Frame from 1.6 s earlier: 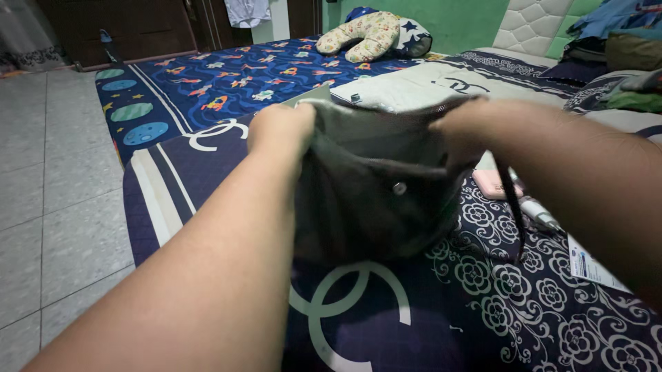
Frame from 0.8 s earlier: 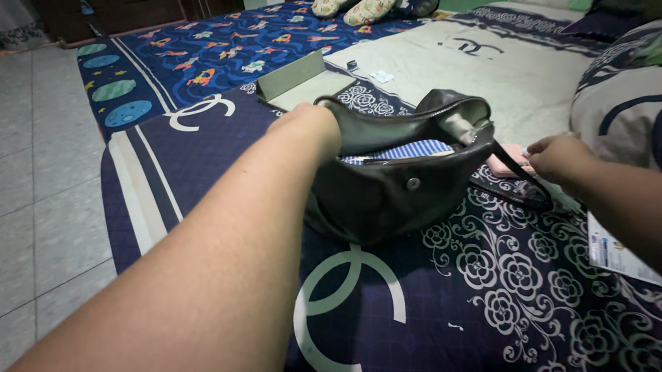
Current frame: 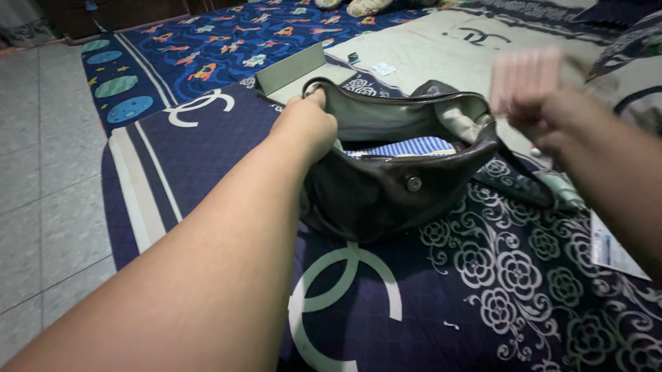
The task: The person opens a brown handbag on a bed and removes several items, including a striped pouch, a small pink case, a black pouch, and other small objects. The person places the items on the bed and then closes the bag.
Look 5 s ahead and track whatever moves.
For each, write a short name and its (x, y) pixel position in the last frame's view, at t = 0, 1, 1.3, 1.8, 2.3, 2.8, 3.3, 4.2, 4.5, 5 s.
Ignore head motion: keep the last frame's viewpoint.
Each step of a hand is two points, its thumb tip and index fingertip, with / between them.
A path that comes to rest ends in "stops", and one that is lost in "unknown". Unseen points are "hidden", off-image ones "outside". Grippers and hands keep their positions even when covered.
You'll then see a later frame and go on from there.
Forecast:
dark brown leather handbag: (398, 170) (398, 173) (400, 177) (405, 175) (403, 175) (393, 178) (400, 181) (403, 179) (400, 181) (386, 185)
small pink case: (525, 81) (448, 148) hidden hidden hidden hidden hidden hidden hidden hidden
white charger with cable: hidden hidden hidden (544, 180) (568, 119) (386, 137) (396, 147) stops
small orange-brown item: hidden hidden hidden hidden hidden hidden hidden (655, 118) (454, 89) hidden
left hand: (320, 121)/(322, 89) (340, 128)/(339, 94) (335, 128)/(333, 94) (333, 127)/(330, 93) (332, 127)/(328, 94) (334, 132)/(324, 93) (335, 136)/(318, 99) (329, 141)/(314, 103) (335, 146)/(320, 99) (342, 141)/(323, 90)
right hand: (510, 114)/(498, 119) (435, 147)/(438, 142) (480, 105)/(468, 101) (536, 189)/(566, 183) (591, 104)/(579, 99) (401, 144)/(390, 134) (417, 111)/(416, 116) (610, 133)/(612, 131) (445, 121)/(443, 92) (365, 148)/(355, 151)

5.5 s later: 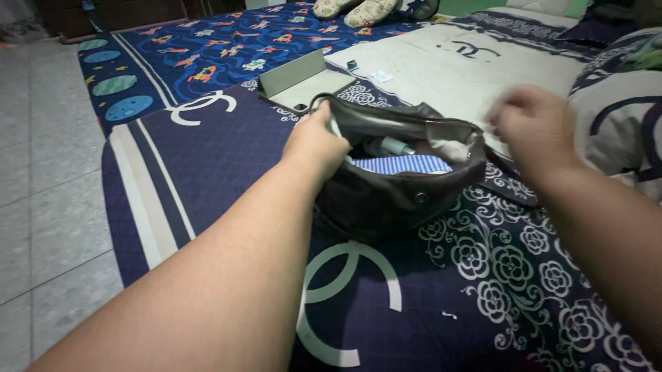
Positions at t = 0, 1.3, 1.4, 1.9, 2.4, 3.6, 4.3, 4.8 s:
dark brown leather handbag: (401, 174) (396, 182) (395, 183) (403, 177) (407, 178) (392, 186) (391, 192) (383, 185)
red tube with white cap: (532, 149) (532, 149) (532, 149) (532, 149) (532, 149) (395, 154) (387, 167) (402, 154)
left hand: (341, 144)/(324, 96) (342, 131)/(335, 92) (344, 131)/(333, 88) (339, 141)/(327, 98) (337, 147)/(325, 103) (364, 113)/(352, 110) (361, 107)/(360, 116) (357, 139)/(354, 115)
right hand: (503, 114)/(489, 118) (374, 163)/(365, 157) (379, 166)/(361, 160) (547, 127)/(534, 121) (513, 162)/(523, 152) (392, 169)/(383, 145) (365, 139)/(365, 142) (397, 129)/(394, 130)

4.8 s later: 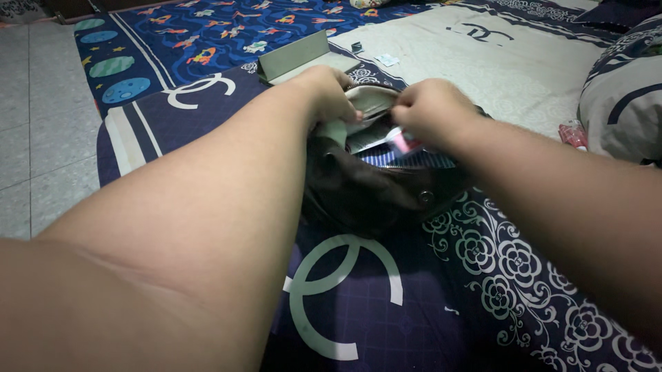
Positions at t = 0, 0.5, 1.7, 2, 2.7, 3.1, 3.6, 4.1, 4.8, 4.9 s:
dark brown leather handbag: (383, 174) (393, 176) (406, 182) (400, 177) (391, 215) (393, 276) (409, 293) (413, 275) (394, 197) (396, 208)
red tube with white cap: (402, 141) (432, 150) (392, 101) (402, 119) (431, 169) stops
left hand: (356, 124)/(354, 99) (348, 101)/(341, 102) (357, 111)/(359, 101) (350, 97)/(351, 96) (339, 140)/(336, 138) (344, 250)/(353, 236) (360, 288)/(364, 269) (374, 257)/(381, 227) (335, 160)/(328, 147) (325, 168)/(329, 139)
right hand: (399, 114)/(396, 116) (419, 121)/(407, 109) (398, 112)/(395, 93) (386, 117)/(383, 105) (393, 167)/(386, 148) (424, 224)/(389, 219) (429, 260)/(403, 254) (421, 223)/(402, 210) (428, 131)/(423, 132) (424, 135)/(419, 134)

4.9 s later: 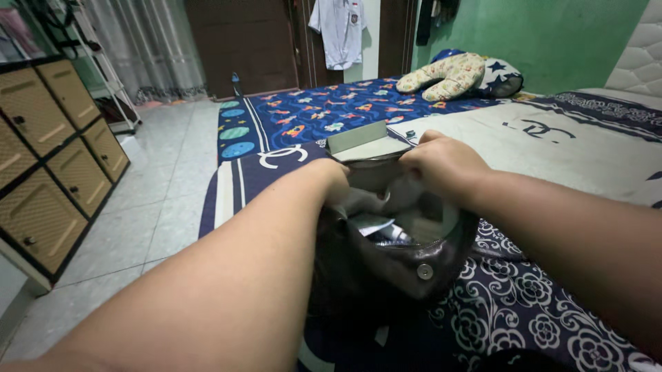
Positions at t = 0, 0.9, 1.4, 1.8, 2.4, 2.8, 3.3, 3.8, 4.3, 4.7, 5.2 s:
dark brown leather handbag: (393, 243) (399, 246) (401, 244) (398, 242) (380, 259) (388, 251) (397, 244) (389, 242) (388, 256) (396, 243) (414, 244)
bunch of keys with dark fob: hidden hidden (579, 174) (479, 99) (359, 203) hidden hidden hidden hidden hidden hidden
small black pouch: hidden (570, 222) (570, 222) hidden hidden hidden (566, 215) (393, 154) hidden hidden hidden
left hand: (339, 197)/(350, 174) (333, 201)/(320, 182) (330, 204)/(324, 182) (333, 189)/(332, 179) (332, 188)/(332, 174) (333, 188)/(338, 168) (344, 190)/(345, 182) (310, 192)/(331, 167) (326, 183)/(342, 158) (328, 175)/(322, 159) (400, 184)/(392, 170)
right hand: (420, 181)/(415, 179) (572, 213)/(591, 228) (591, 185)/(592, 199) (493, 86)/(470, 101) (351, 200)/(348, 202) (376, 184)/(377, 184) (573, 203)/(575, 206) (417, 161)/(411, 148) (362, 201)/(353, 201) (395, 190)/(394, 167) (420, 184)/(394, 162)

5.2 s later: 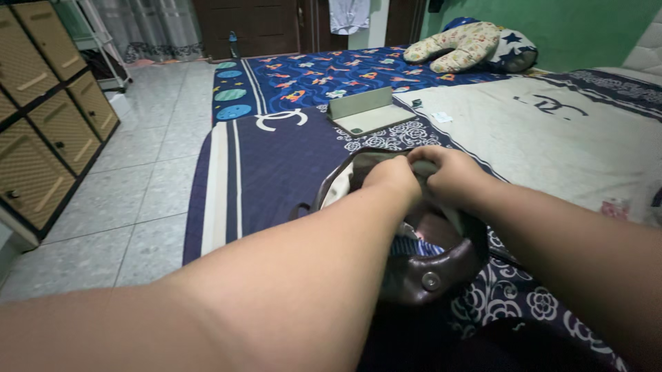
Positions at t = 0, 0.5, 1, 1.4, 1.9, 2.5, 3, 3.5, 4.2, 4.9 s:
dark brown leather handbag: (419, 243) (422, 240) (417, 237) (398, 233) (394, 214) (390, 208) (391, 211) (386, 210) (375, 219) (367, 226)
clear pink-red packet: (614, 210) (614, 210) (614, 210) (598, 207) (580, 205) (563, 203) (376, 194) hidden hidden hidden
left hand: (411, 183)/(404, 170) (403, 181)/(405, 176) (378, 202)/(378, 184) (336, 202)/(341, 177) (339, 174)/(355, 167) (343, 184)/(363, 159) (348, 179)/(320, 182) (330, 170)/(317, 157) (294, 170)/(280, 107) (309, 166)/(301, 120)
right hand: (430, 185)/(407, 163) (412, 184)/(405, 163) (426, 184)/(414, 163) (445, 160)/(418, 141) (507, 138)/(504, 139) (536, 182)/(534, 182) (419, 198)/(409, 199) (459, 159)/(463, 152) (349, 125)/(350, 123) (314, 135)/(318, 140)

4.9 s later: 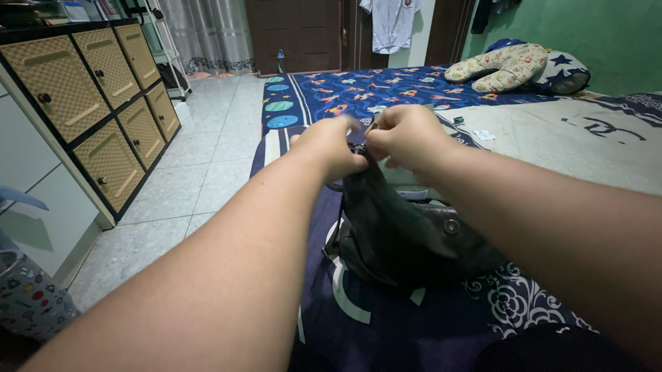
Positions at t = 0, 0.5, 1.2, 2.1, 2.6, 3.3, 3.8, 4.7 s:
dark brown leather handbag: (414, 227) (421, 224) (423, 228) (419, 233) (420, 233) (421, 199) (414, 227) (409, 226)
left hand: (364, 169)/(360, 128) (340, 163)/(345, 154) (364, 182)/(350, 162) (358, 175)/(341, 171) (357, 176)/(340, 170) (356, 131)/(339, 124) (345, 169)/(332, 153) (329, 183)/(303, 195)
right hand: (370, 142)/(373, 147) (449, 176)/(463, 180) (440, 169)/(445, 163) (428, 240)/(411, 193) (433, 253)/(401, 213) (498, 130)/(518, 126) (458, 170)/(457, 144) (479, 182)/(482, 205)

